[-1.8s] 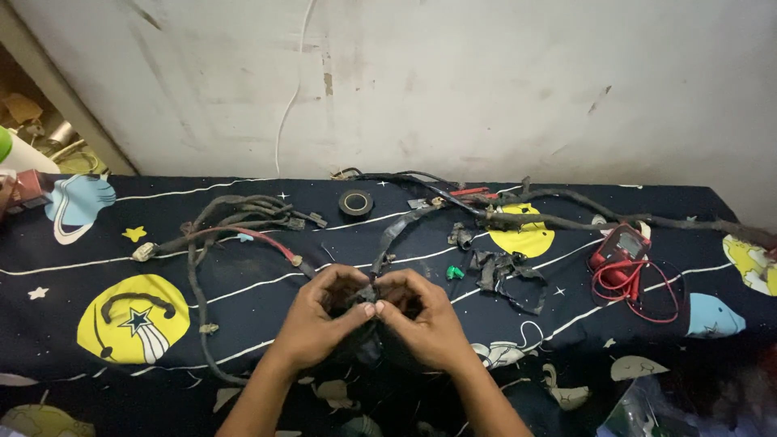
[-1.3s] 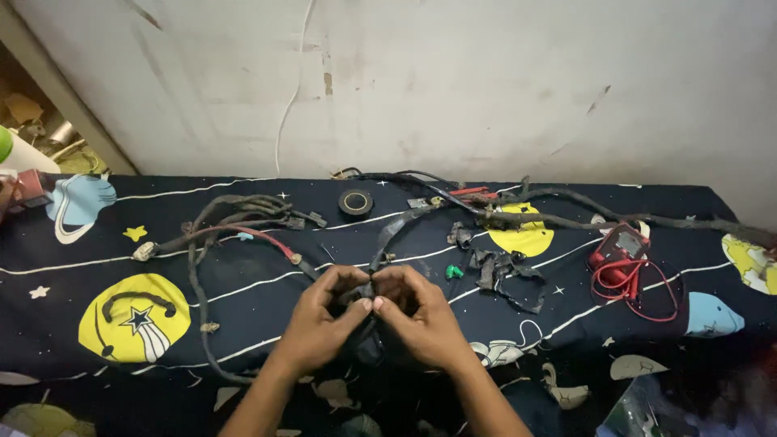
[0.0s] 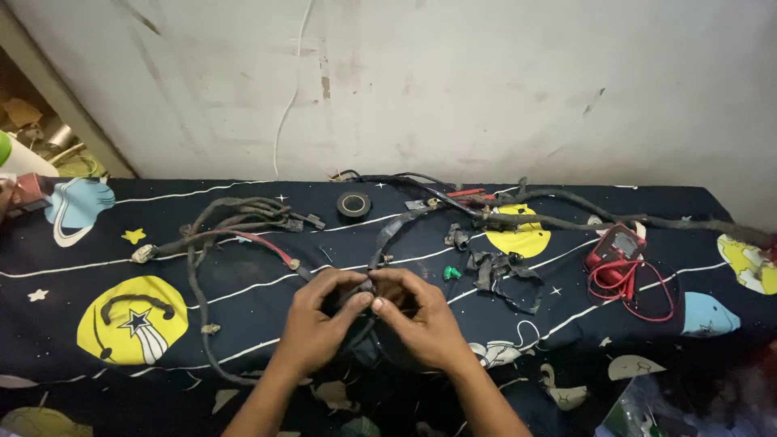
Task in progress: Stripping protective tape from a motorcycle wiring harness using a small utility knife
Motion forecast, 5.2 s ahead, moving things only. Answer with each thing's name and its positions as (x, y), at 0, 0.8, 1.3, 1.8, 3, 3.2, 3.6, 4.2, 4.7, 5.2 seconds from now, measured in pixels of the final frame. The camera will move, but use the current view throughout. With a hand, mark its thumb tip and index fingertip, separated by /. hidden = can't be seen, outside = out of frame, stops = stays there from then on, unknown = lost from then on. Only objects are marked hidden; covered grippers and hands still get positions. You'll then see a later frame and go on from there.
left hand: (367, 295)/(367, 282) (353, 282)/(357, 282) (355, 287)/(354, 276) (357, 288)/(352, 266) (363, 282)/(365, 294) (363, 285)/(371, 292) (364, 289)/(366, 283) (368, 304)/(371, 293) (361, 296)/(370, 283) (370, 304)/(376, 285)
right hand: (376, 302)/(370, 277) (369, 307)/(365, 282) (371, 307)/(368, 285) (371, 308)/(367, 284) (378, 304)/(375, 280) (378, 305)/(379, 279) (378, 304)/(381, 279) (375, 302)/(379, 281) (377, 300)/(368, 280) (378, 300)/(375, 293)

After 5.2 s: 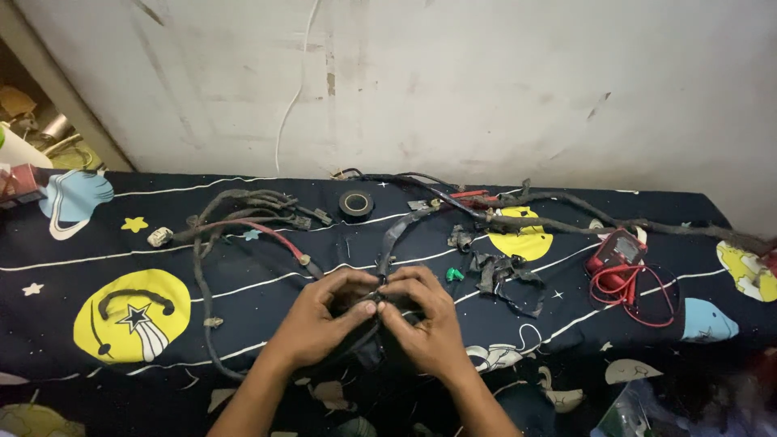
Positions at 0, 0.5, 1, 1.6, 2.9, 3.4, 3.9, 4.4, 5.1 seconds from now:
left hand: (375, 306)/(380, 286) (372, 304)/(372, 295) (366, 296)/(379, 291) (379, 301)/(383, 290) (367, 288)/(367, 287) (371, 289)/(364, 290) (373, 295)/(362, 300) (381, 302)/(371, 301) (373, 301)/(378, 294)
right hand: (383, 302)/(380, 294) (382, 301)/(382, 297) (386, 302)/(384, 299) (387, 296)/(388, 291) (377, 310)/(388, 283) (380, 306)/(389, 288) (384, 305)/(390, 284) (388, 300)/(393, 276) (388, 295)/(401, 268)

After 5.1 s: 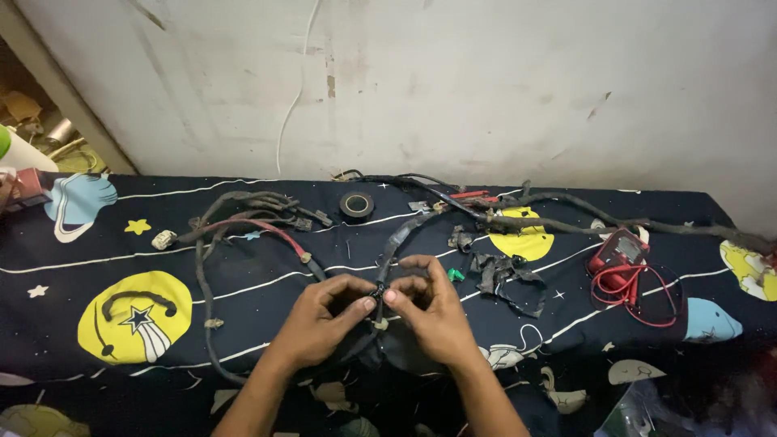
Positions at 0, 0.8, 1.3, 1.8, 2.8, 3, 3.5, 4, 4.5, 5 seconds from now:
left hand: (372, 301)/(377, 294) (378, 305)/(381, 296) (384, 306)/(377, 302) (364, 289)/(366, 293) (366, 285)/(365, 283) (367, 283)/(357, 280) (372, 295)/(376, 290) (368, 293)/(371, 286) (366, 287)/(375, 279) (385, 307)/(377, 284)
right hand: (387, 295)/(400, 268) (400, 294)/(414, 269) (393, 295)/(401, 271) (384, 300)/(390, 293) (372, 312)/(379, 307) (370, 314)/(377, 305) (368, 316)/(381, 295) (386, 295)/(389, 283) (394, 292)/(393, 272) (406, 288)/(409, 270)

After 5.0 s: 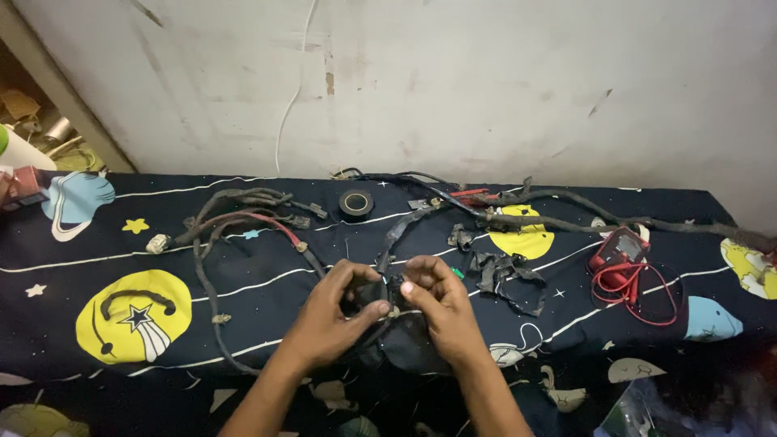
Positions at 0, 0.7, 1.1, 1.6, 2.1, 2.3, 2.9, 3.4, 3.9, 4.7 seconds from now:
left hand: (384, 306)/(377, 283) (366, 298)/(379, 279) (377, 298)/(371, 285) (383, 299)/(382, 280) (374, 289)/(376, 294) (367, 288)/(366, 295) (369, 288)/(372, 292) (371, 289)/(374, 288) (375, 288)/(376, 279) (389, 315)/(385, 276)
right hand: (406, 287)/(408, 269) (401, 286)/(404, 270) (403, 283)/(405, 267) (391, 291)/(392, 279) (400, 287)/(389, 271) (380, 302)/(387, 273) (384, 305)/(390, 283) (383, 302)/(382, 287) (383, 301)/(382, 286) (392, 289)/(387, 271)

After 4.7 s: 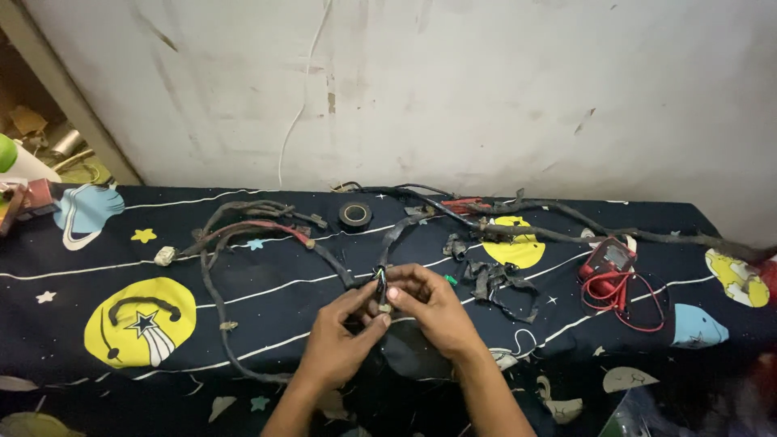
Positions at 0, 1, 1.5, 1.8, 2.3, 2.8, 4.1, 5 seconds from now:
left hand: (386, 319)/(383, 281) (388, 314)/(384, 274) (388, 317)/(383, 272) (388, 318)/(383, 276) (386, 315)/(379, 272) (371, 298)/(374, 278) stops
right hand: (389, 294)/(385, 277) (403, 294)/(413, 281) (390, 294)/(390, 288) (388, 295)/(388, 294) (388, 298)/(383, 291) (378, 307)/(371, 298) (383, 308)/(379, 283) (390, 298)/(378, 282)

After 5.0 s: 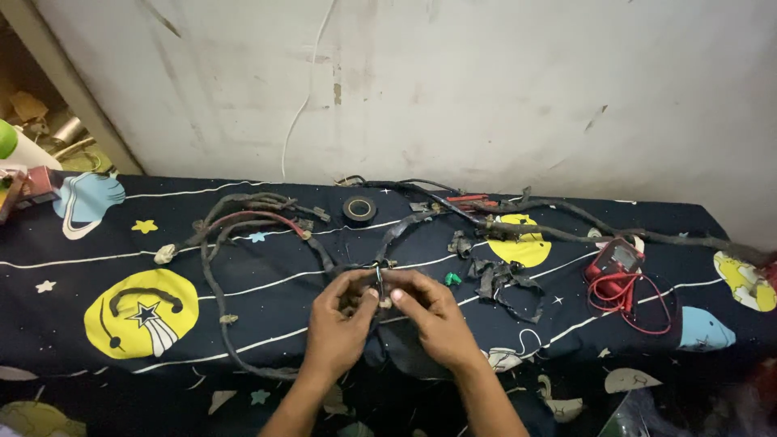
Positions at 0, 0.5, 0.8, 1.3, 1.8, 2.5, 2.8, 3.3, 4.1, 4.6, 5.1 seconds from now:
left hand: (373, 291)/(378, 278) (377, 292)/(380, 282) (378, 294)/(382, 288) (393, 312)/(391, 287) (389, 310)/(387, 284) (390, 311)/(383, 309) (385, 310)/(381, 303) (374, 290)/(371, 289) (379, 290)/(404, 268) (395, 268)/(401, 262) (397, 259)/(397, 251)
right hand: (395, 295)/(382, 278) (389, 297)/(383, 277) (389, 297)/(386, 275) (393, 296)/(392, 272) (404, 294)/(407, 272) (395, 301)/(398, 294) (388, 302)/(392, 295) (383, 310)/(381, 287) (409, 288)/(409, 266) (406, 291)/(418, 258) (414, 275)/(422, 263)

